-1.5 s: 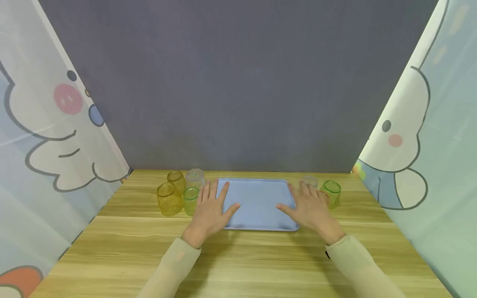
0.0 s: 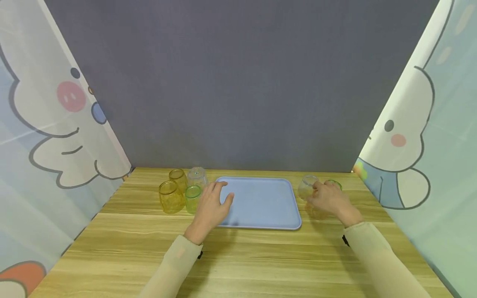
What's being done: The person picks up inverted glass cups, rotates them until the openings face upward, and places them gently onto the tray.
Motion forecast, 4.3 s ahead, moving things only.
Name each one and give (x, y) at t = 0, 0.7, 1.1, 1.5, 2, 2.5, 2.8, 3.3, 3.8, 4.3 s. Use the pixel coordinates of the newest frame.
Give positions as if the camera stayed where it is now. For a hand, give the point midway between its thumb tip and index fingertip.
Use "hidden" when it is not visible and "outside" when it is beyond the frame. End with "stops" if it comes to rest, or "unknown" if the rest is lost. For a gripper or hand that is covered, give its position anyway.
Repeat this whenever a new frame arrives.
pink glass cup: (316, 205) (314, 204) (311, 203) (306, 202) (299, 201) (294, 198) (290, 197) (284, 195) (276, 199) (273, 200)
right hand: (315, 196) (316, 198) (315, 197) (310, 198) (308, 196) (304, 193) (301, 192) (296, 191) (287, 197) (283, 198)

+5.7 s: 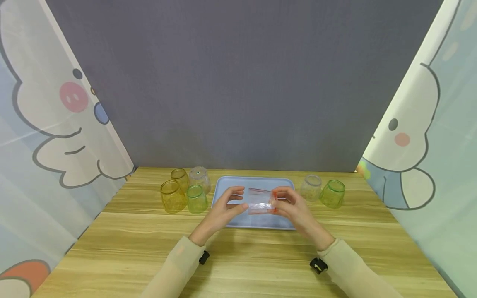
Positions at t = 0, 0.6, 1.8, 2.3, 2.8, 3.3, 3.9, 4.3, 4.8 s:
pink glass cup: (262, 201) (257, 204) (256, 204) (256, 201) (255, 198) (253, 194) (250, 190) (248, 188) (245, 185)
left hand: (245, 199) (247, 199) (247, 199) (247, 197) (246, 192) (243, 188) (241, 186) (240, 183) (239, 181)
right hand: (273, 200) (266, 203) (266, 203) (267, 200) (267, 196) (269, 193) (275, 187) (280, 183) (285, 183)

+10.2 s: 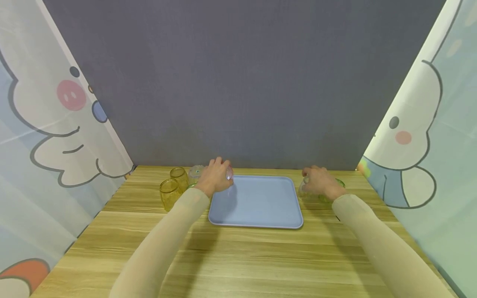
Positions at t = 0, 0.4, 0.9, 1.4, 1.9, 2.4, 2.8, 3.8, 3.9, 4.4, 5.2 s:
clear glass cup: (309, 185) (309, 185) (309, 185) (309, 186) (309, 185) (309, 186) (307, 186) (305, 184) (304, 184) (301, 184) (296, 184)
left hand: (229, 174) (227, 175) (227, 175) (228, 173) (230, 173) (230, 174) (228, 173) (230, 176) (231, 176) (230, 178) (232, 184)

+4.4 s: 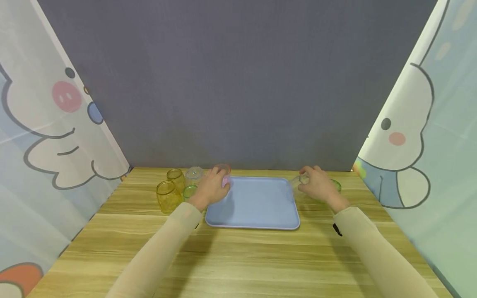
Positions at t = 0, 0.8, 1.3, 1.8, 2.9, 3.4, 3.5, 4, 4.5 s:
clear glass cup: (298, 185) (293, 185) (290, 186) (286, 185) (274, 183) (270, 184) (269, 184) (266, 187) (263, 189)
left hand: (227, 179) (229, 185) (231, 187) (233, 190) (238, 186) (240, 187) stops
right hand: (302, 181) (298, 183) (296, 184) (291, 184) (283, 184) (281, 184) (281, 184) (278, 186) (274, 190)

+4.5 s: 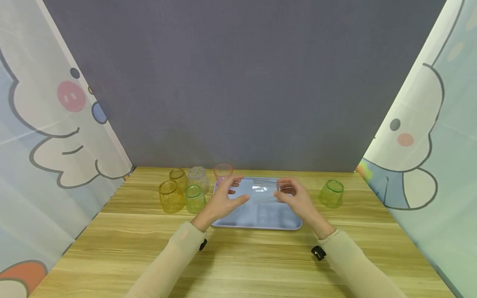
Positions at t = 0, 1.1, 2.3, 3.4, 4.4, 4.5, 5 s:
clear glass cup: (265, 190) (260, 191) (258, 191) (256, 195) (253, 196) (253, 196) (249, 193)
right hand: (277, 190) (271, 191) (268, 191) (267, 195) (273, 199) (273, 199) (277, 199)

